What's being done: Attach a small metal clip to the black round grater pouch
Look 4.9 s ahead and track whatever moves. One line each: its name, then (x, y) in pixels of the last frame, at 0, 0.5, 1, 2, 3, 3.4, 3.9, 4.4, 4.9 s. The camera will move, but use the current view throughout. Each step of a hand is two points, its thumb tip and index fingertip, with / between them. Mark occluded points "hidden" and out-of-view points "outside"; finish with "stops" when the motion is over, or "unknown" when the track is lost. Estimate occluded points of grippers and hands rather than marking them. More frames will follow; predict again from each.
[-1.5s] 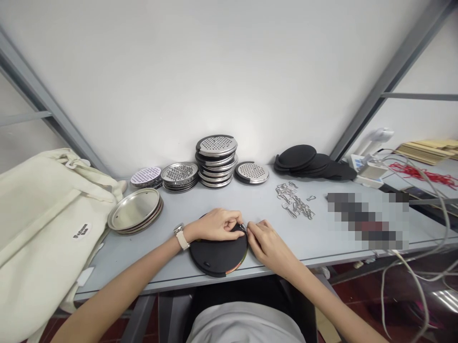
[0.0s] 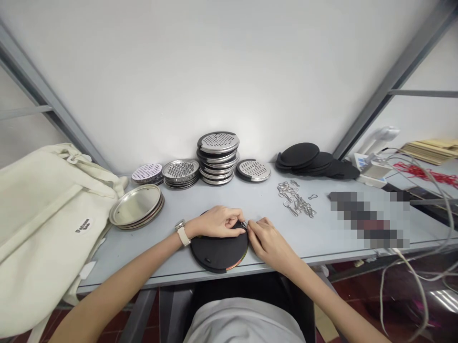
left hand: (243, 232)/(241, 226) (243, 232)/(240, 227) (244, 233)/(240, 227) (242, 232)/(249, 223) (242, 233)/(250, 217) stops

